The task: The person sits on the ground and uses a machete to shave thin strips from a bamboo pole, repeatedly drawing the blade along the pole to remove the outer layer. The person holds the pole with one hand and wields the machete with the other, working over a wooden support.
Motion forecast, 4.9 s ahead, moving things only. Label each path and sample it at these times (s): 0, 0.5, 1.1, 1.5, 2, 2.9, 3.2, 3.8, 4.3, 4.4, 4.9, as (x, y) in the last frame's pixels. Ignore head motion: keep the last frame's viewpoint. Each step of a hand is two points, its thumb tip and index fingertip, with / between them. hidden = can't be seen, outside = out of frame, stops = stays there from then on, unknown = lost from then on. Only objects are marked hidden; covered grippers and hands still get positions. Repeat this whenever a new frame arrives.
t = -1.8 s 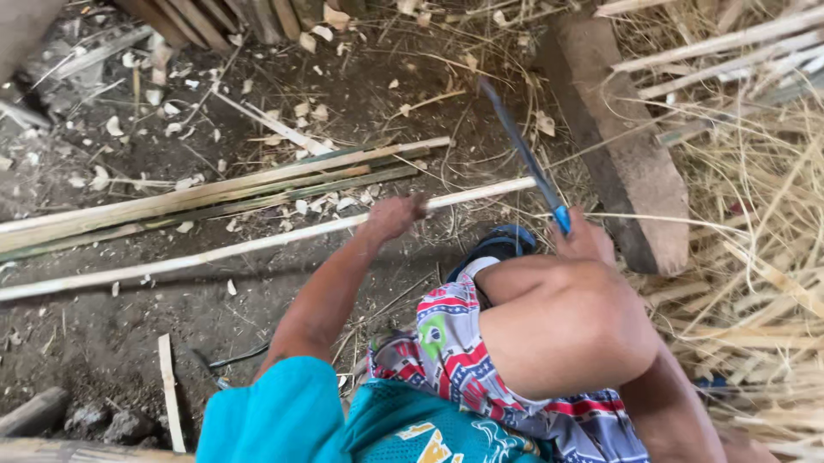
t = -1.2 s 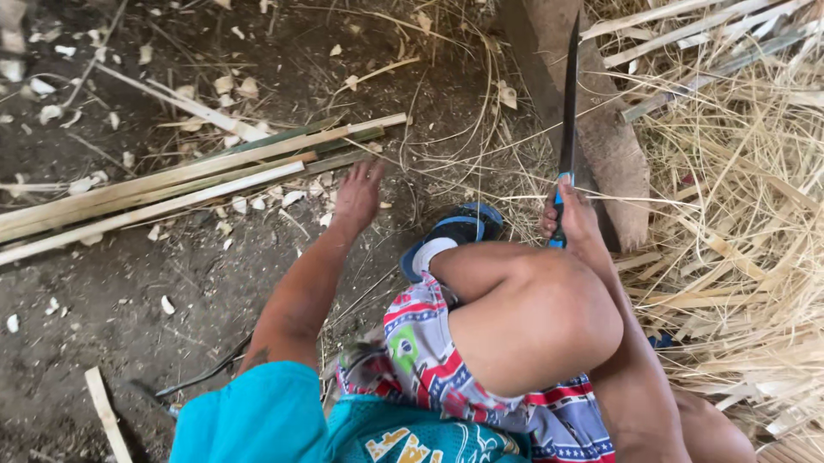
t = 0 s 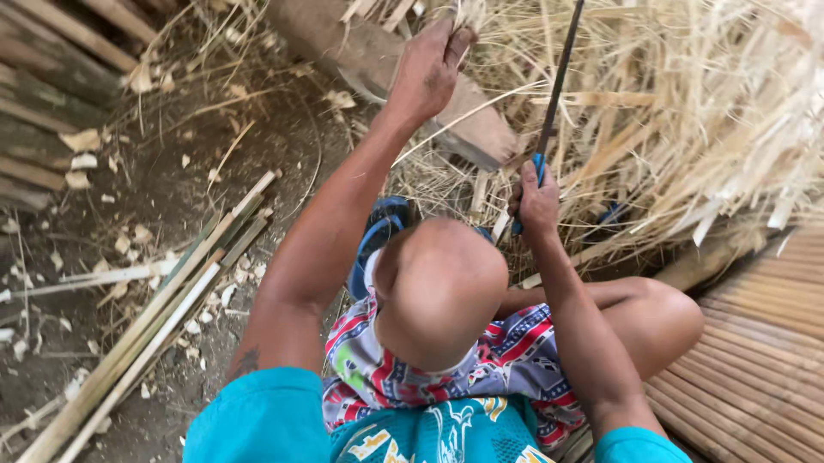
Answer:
machete with blue handle: (551, 109) (554, 109) (494, 141) (485, 136) (528, 115) (448, 34) (437, 0) outside outside outside (523, 84)
handful of thin bamboo shavings: (463, 23) (473, 130) (454, 150) (395, 89) hidden hidden hidden hidden hidden hidden hidden
left hand: (462, 42)/(458, 44) (454, 153)/(454, 151) (443, 157)/(436, 165) (406, 123)/(404, 122) (516, 105)/(536, 79) (394, 38)/(401, 24) (390, 14)/(389, 15) outside outside outside (455, 9)/(424, 41)
right hand: (528, 163)/(524, 174) (535, 176)/(535, 166) (515, 198)/(520, 195) (508, 199)/(517, 209) (523, 188)/(527, 202) (435, 102)/(441, 110) (431, 82)/(439, 85) (445, 63)/(445, 68) (449, 56)/(449, 70) (448, 63)/(451, 73) (491, 140)/(492, 152)

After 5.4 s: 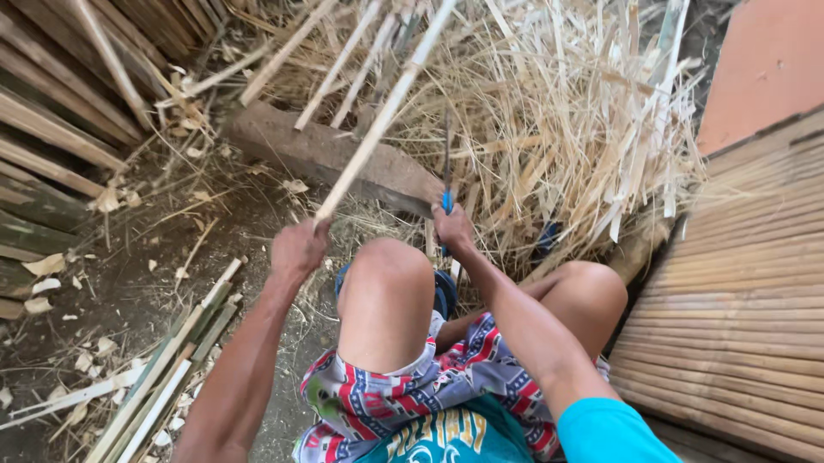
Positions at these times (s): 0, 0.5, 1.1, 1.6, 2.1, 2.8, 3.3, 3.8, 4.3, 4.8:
machete with blue handle: (447, 174) (432, 172) (335, 234) (329, 242) (367, 179) (387, 175) (389, 161) (393, 167) (386, 169) (364, 171)
long bamboo slat: (384, 118) (390, 152) (384, 171) (378, 186) (338, 225) (351, 243) (322, 254) (302, 290) (288, 296) (296, 295)
left hand: (326, 217)/(314, 236) (328, 262)/(319, 272) (342, 246)/(342, 263) (330, 273)/(329, 289) (318, 294)/(301, 293) (323, 316)/(308, 313) (299, 321)/(280, 326) (286, 349)/(264, 326) (328, 258)/(304, 233) (319, 294)/(307, 295)
right hand: (436, 206)/(441, 218) (421, 217)/(433, 216) (395, 244)/(412, 236) (394, 251)/(406, 240) (410, 212)/(427, 208) (422, 199)/(438, 196) (426, 197)/(444, 192) (428, 194)/(446, 185) (423, 206)/(430, 196) (406, 223)/(408, 206)

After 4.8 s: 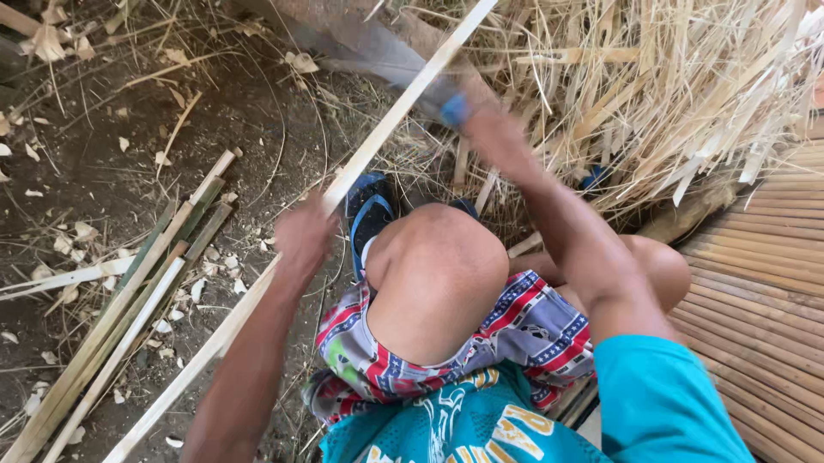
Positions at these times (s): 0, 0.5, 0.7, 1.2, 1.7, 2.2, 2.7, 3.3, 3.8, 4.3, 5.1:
machete with blue handle: (406, 71) (440, 59) (375, 102) (460, 71) (419, 84) (424, 87) (365, 139) (414, 83) (450, 80) (410, 97) (477, 74)
long bamboo slat: (315, 219) (328, 225) (326, 226) (320, 227) (306, 235) (305, 237) (328, 235) (333, 226) (340, 216) (338, 219) (350, 226)
left hand: (337, 215)/(322, 213) (343, 224)/(320, 217) (348, 213)/(329, 208) (367, 190)/(334, 162) (314, 260)/(279, 229) (377, 174)/(357, 161) (342, 233)/(326, 229) (334, 239)/(315, 231) (365, 221)/(327, 180) (385, 194)/(361, 170) (340, 210)/(319, 178)
right hand: (447, 146)/(452, 126) (480, 114)/(485, 119) (434, 169)/(443, 158) (475, 124)/(488, 116) (469, 142)/(478, 132) (457, 149)/(474, 136) (450, 162)/(461, 159) (450, 154)/(464, 150) (484, 148)/(500, 134) (443, 166)/(460, 153) (499, 133)/(520, 123)

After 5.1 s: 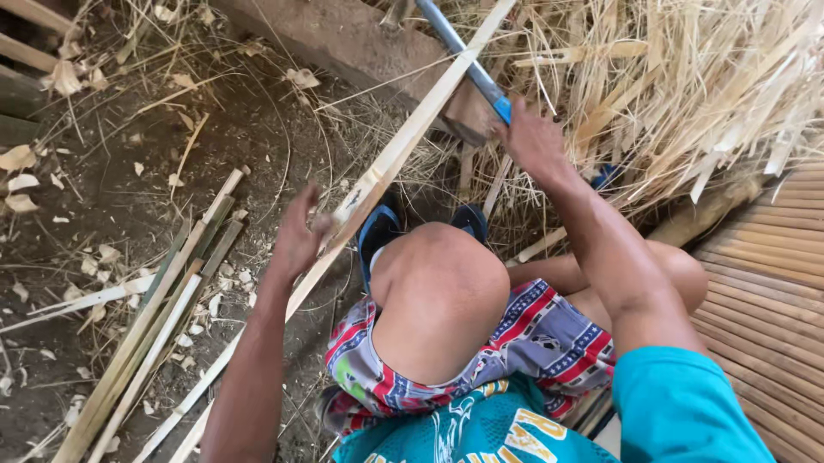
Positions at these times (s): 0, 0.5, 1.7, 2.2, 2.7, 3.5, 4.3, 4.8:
machete with blue handle: (466, 59) (447, 70) (472, 54) (427, 71) (451, 73) (473, 60) (409, 69) (477, 50)
long bamboo slat: (344, 229) (356, 215) (342, 224) (349, 216) (339, 220) (357, 218) (362, 200) (359, 201)
left hand: (331, 214)/(309, 181) (398, 158)/(391, 187) (343, 231)/(329, 196) (401, 144)/(399, 167) (365, 186)/(367, 187) (345, 174)/(352, 170) (369, 203)/(369, 227) (313, 257)/(322, 282)
right hand: (493, 121)/(515, 109) (470, 132)/(489, 126) (495, 103)/(521, 104) (460, 143)/(479, 141) (478, 117)/(491, 117) (501, 113)/(524, 111) (473, 120)/(494, 117) (510, 103)/(529, 108)

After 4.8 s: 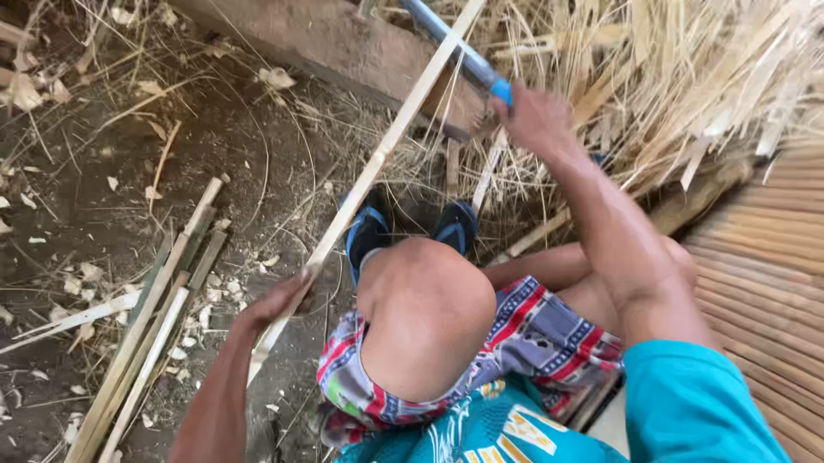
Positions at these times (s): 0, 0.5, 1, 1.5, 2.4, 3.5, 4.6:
machete with blue handle: (460, 51) (435, 75) (382, 109) (452, 62) (487, 48) (455, 50) (443, 68)
long bamboo slat: (350, 208) (357, 217) (363, 211) (353, 215) (358, 210) (363, 193) (378, 208)
left hand: (307, 268)/(317, 292) (386, 162)/(386, 186) (365, 201)/(365, 226) (350, 199)/(354, 214) (329, 241)/(342, 265) (332, 242)/(332, 250) (351, 237)/(351, 256)
right hand: (495, 104)/(515, 108) (463, 127)/(480, 121) (441, 163)/(462, 154) (486, 115)/(505, 113) (515, 91)/(535, 92) (494, 103)/(513, 113) (485, 115)/(508, 117)

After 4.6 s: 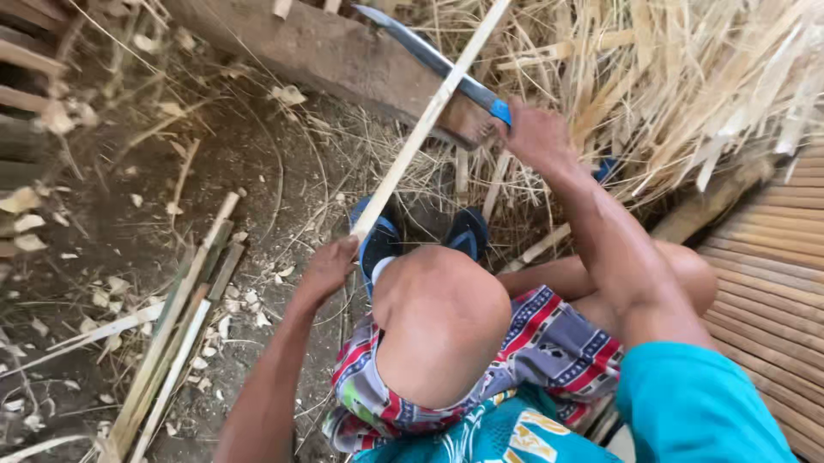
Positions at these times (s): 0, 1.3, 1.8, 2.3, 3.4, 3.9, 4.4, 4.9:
machete with blue handle: (442, 67) (449, 30) (507, 75) (531, 90) (494, 106) (508, 82) (456, 100) (512, 91)
long bamboo slat: (376, 208) (330, 196) (295, 214) stops
thin flexible bamboo peel: hidden hidden (429, 25) (382, 167) (350, 145) (388, 146) (341, 214) (377, 134)
left hand: (351, 237)/(352, 257) (306, 248)/(302, 262) (417, 68)/(405, 43) (373, 180)/(369, 180) (350, 166)/(334, 148) (399, 139)/(400, 146) (351, 207)/(346, 215) (401, 57)/(397, 29)
right hand: (484, 114)/(508, 116) (514, 81)/(517, 94) (502, 133)/(493, 157) (517, 158)/(508, 149) (499, 161)/(486, 180) (498, 161)/(494, 164) (480, 166)/(475, 187) (509, 145)/(496, 166)

